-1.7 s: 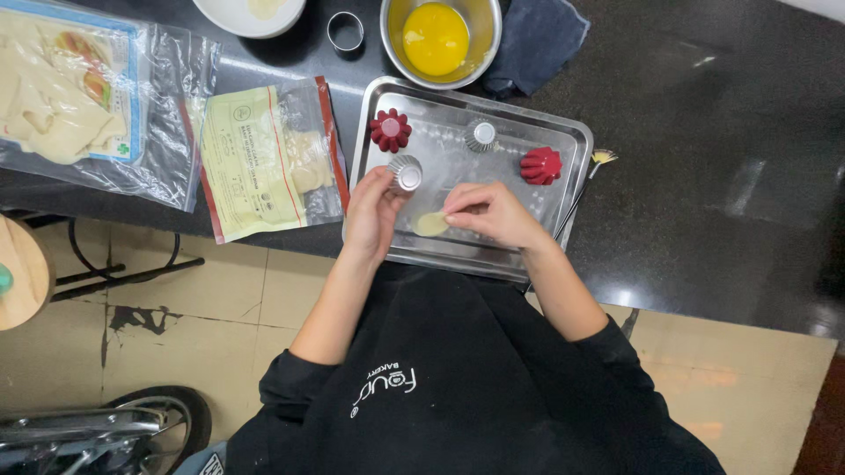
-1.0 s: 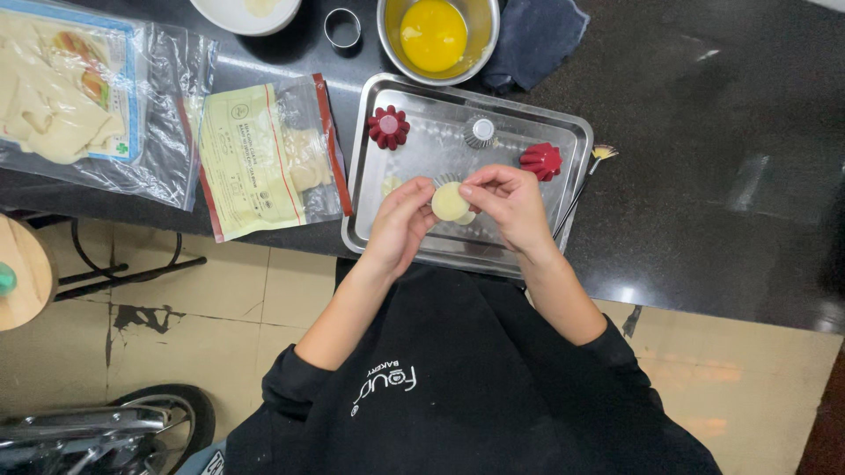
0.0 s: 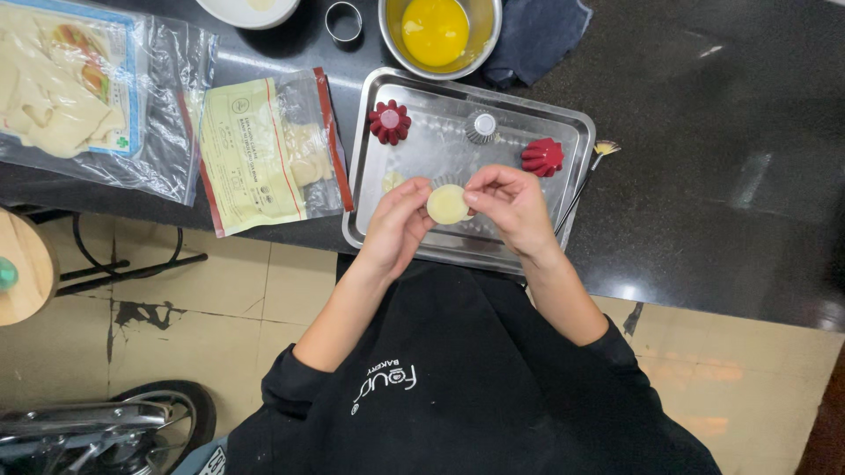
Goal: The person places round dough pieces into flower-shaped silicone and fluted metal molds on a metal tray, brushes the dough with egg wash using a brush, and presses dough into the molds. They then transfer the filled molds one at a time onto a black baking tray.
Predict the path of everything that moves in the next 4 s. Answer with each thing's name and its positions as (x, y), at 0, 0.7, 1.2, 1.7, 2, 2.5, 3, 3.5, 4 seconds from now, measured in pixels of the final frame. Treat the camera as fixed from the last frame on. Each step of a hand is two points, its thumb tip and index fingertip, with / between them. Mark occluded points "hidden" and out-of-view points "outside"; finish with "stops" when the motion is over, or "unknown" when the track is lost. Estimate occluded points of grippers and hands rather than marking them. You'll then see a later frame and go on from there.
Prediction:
fluted metal mold stack: (446, 189) (428, 181) (440, 193) (425, 182) (421, 178) (426, 178) (448, 192) (447, 195) (441, 198)
fluted metal mold: (482, 127) (486, 125) (443, 191) hidden hidden hidden hidden hidden hidden
round dough piece: (448, 205) (429, 190) hidden hidden hidden hidden hidden hidden hidden
round dough piece: (467, 210) (467, 210) (467, 210) (463, 208) (460, 210) (437, 246) (452, 201) (450, 203) (443, 205)
left hand: (421, 189)/(433, 189) (400, 184)/(411, 184) (454, 210)/(446, 185) (432, 192)/(426, 179) (398, 174)/(413, 176) (399, 171)/(419, 170) (422, 184)/(440, 184) (450, 208)/(448, 189) (423, 188)/(434, 186)
right hand: (473, 194)/(471, 190) (471, 144)/(499, 106) (445, 212)/(450, 167) (466, 216)/(471, 202) (466, 211)/(469, 203) (457, 244)/(457, 239) (471, 195)/(476, 192) (482, 140)/(490, 130) (467, 142)/(481, 109)

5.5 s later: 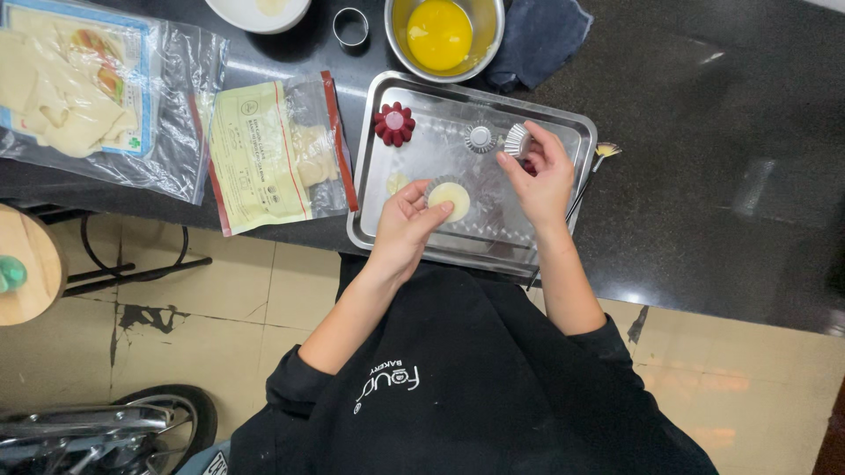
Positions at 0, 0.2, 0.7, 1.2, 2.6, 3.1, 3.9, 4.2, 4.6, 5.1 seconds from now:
fluted metal mold stack: (448, 193) (449, 195) (446, 205) (417, 175) (476, 238) (395, 178) (406, 182) (416, 182) (450, 191) (451, 194)
fluted metal mold: (516, 140) (522, 143) (449, 200) hidden hidden hidden hidden hidden hidden hidden
fluted metal mold: hidden hidden hidden (442, 204) (478, 189) (477, 192) (476, 184) stops
round dough piece: (427, 218) (427, 218) (427, 218) (427, 218) (427, 218) (427, 218) (424, 219) (423, 245) (451, 199) (451, 200)
left hand: (446, 206)/(448, 185) (415, 190)/(440, 184) (465, 220)/(457, 192) (433, 186)/(421, 172) (486, 261)/(477, 237) (392, 183)/(393, 171) (390, 182)/(397, 178) (397, 181)/(406, 181) (426, 189)/(437, 192) (427, 189)/(438, 194)
right hand: (500, 158)/(524, 124) (507, 161)/(529, 124) (461, 229)/(459, 189) (444, 227)/(444, 188) (479, 260)/(494, 215) (481, 217)/(488, 176) (430, 223)/(426, 211) (442, 242)/(440, 230) (472, 196)/(485, 178) (473, 199)/(486, 181)

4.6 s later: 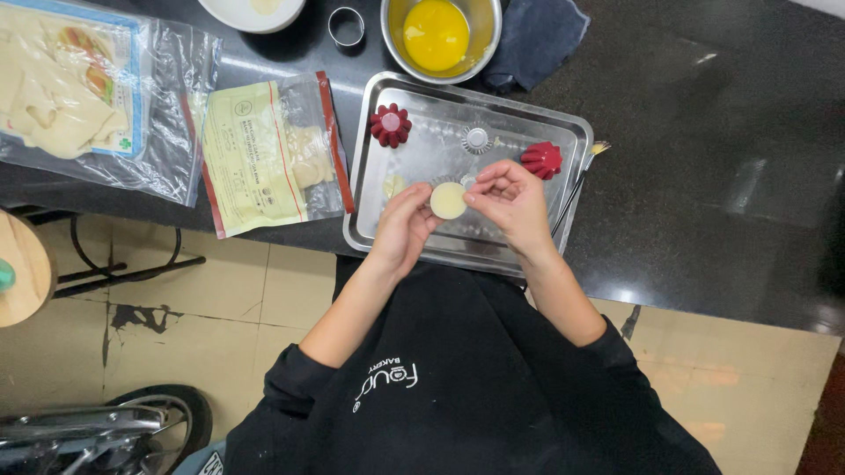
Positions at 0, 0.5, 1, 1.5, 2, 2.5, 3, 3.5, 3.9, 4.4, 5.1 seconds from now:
fluted metal mold stack: (446, 191) (447, 194) (445, 194) (447, 197) (450, 200) (456, 224) (371, 170) (361, 186) (276, 205) (276, 206) (423, 223)
fluted metal mold: (471, 182) (471, 182) (472, 182) (459, 202) hidden hidden hidden hidden hidden hidden hidden
left hand: (422, 189)/(433, 192) (423, 189)/(434, 194) (417, 185)/(431, 184) (428, 189)/(438, 188) (464, 218)/(454, 193) (458, 241)/(449, 221) (344, 173)/(356, 167) (348, 184)/(352, 177) (270, 201)/(267, 191) (270, 201)/(268, 194) (432, 226)/(423, 206)
right hand: (468, 196)/(481, 178) (469, 199)/(482, 181) (472, 209)/(460, 187) (458, 212)/(457, 190) (461, 232)/(471, 168) (459, 239)/(458, 208) (406, 193)/(407, 172) (400, 182)/(398, 174) (332, 149)/(327, 139) (323, 162)/(324, 151) (426, 161)/(421, 160)

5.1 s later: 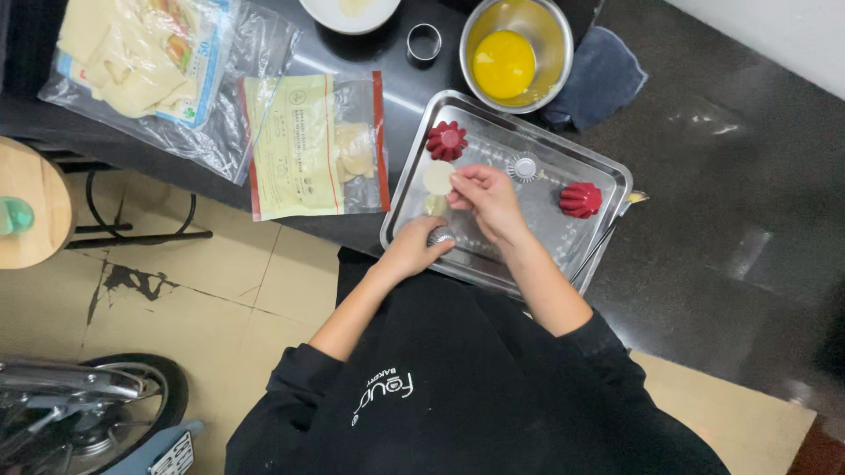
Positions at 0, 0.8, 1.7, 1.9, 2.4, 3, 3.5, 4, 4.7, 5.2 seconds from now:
round dough piece: (438, 177) (486, 232) (487, 251) (487, 249) (467, 238) (429, 220) (385, 211) (471, 213) stops
round dough piece: hidden hidden hidden hidden hidden (437, 210) (432, 201) (428, 200) stops
black-handled pastry brush: (603, 239) (603, 239) (603, 239) (603, 239) (603, 239) (603, 239) (603, 239) (580, 249) (616, 128) (589, 130)
left hand: (450, 242)/(444, 221) (480, 252)/(474, 244) (489, 275)/(481, 272) (489, 279)/(480, 274) (451, 254)/(448, 249) (425, 228)/(420, 226) (376, 212)/(375, 206) (461, 213)/(456, 212) (435, 243)/(434, 218) (437, 259)/(442, 227)
right hand: (456, 179)/(452, 176) (493, 252)/(499, 239) (496, 271)/(496, 259) (497, 271)/(496, 261) (500, 247)/(498, 240) (441, 218)/(441, 216) (446, 194)/(442, 189) (564, 253)/(553, 238) (579, 115)/(577, 117) (565, 120)/(564, 121)

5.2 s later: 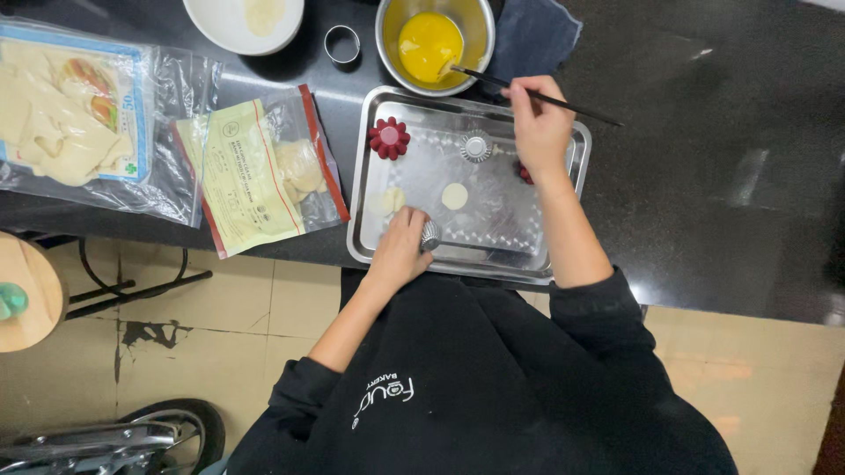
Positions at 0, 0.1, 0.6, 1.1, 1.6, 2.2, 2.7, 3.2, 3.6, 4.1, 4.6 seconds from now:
fluted metal mold stack: (429, 235) (418, 231) (410, 223) hidden hidden hidden (406, 224) (408, 218) (416, 210) (439, 209) (434, 210)
round dough piece: (454, 197) (454, 197) (454, 197) (454, 197) (451, 182) (453, 201) (453, 201) (455, 201) (452, 206) (440, 214) (437, 214)
black-handled pastry brush: (531, 94) (569, 125) (527, 222) (558, 220) (589, 227) (551, 228) (554, 235) (521, 225) stops
left hand: (426, 252)/(423, 220) (426, 247)/(416, 217) (414, 225)/(411, 209) (431, 215)/(426, 210) (438, 192)/(437, 188) (429, 203)/(421, 203) (397, 217)/(407, 203) (412, 221)/(407, 198) (398, 201)/(409, 189) (419, 201)/(435, 188) (437, 217)/(436, 188)
right hand: (519, 86)/(519, 87) (549, 113)/(547, 117) (506, 221)/(508, 221) (534, 211)/(533, 214) (560, 212)/(558, 213) (523, 216)/(522, 216) (537, 238)/(535, 227) (459, 208)/(465, 186) (461, 208)/(460, 205) (453, 207)/(454, 203) (457, 202)/(456, 197)

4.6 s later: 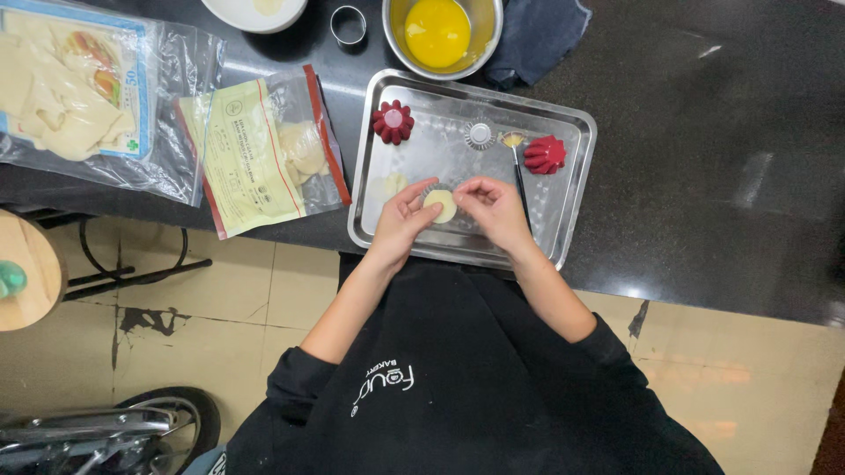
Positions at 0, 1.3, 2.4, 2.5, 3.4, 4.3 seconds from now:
fluted metal mold stack: (437, 198) (449, 192) (450, 186) (452, 187) (481, 237) (449, 248)
fluted metal mold: (479, 135) (488, 112) (569, 177) (571, 178) hidden hidden
round dough piece: (440, 206) (453, 201) (454, 197) (456, 198) hidden hidden
left hand: (439, 209)/(439, 179) (452, 210)/(449, 169) (456, 207)/(447, 155) (459, 208)/(449, 156) (482, 269)/(478, 215) (453, 270)/(441, 247)
right hand: (459, 194)/(459, 189) (484, 134)/(494, 96) (602, 198)/(575, 143) (597, 201)/(573, 145) (472, 263)/(484, 210) (452, 268)/(452, 248)

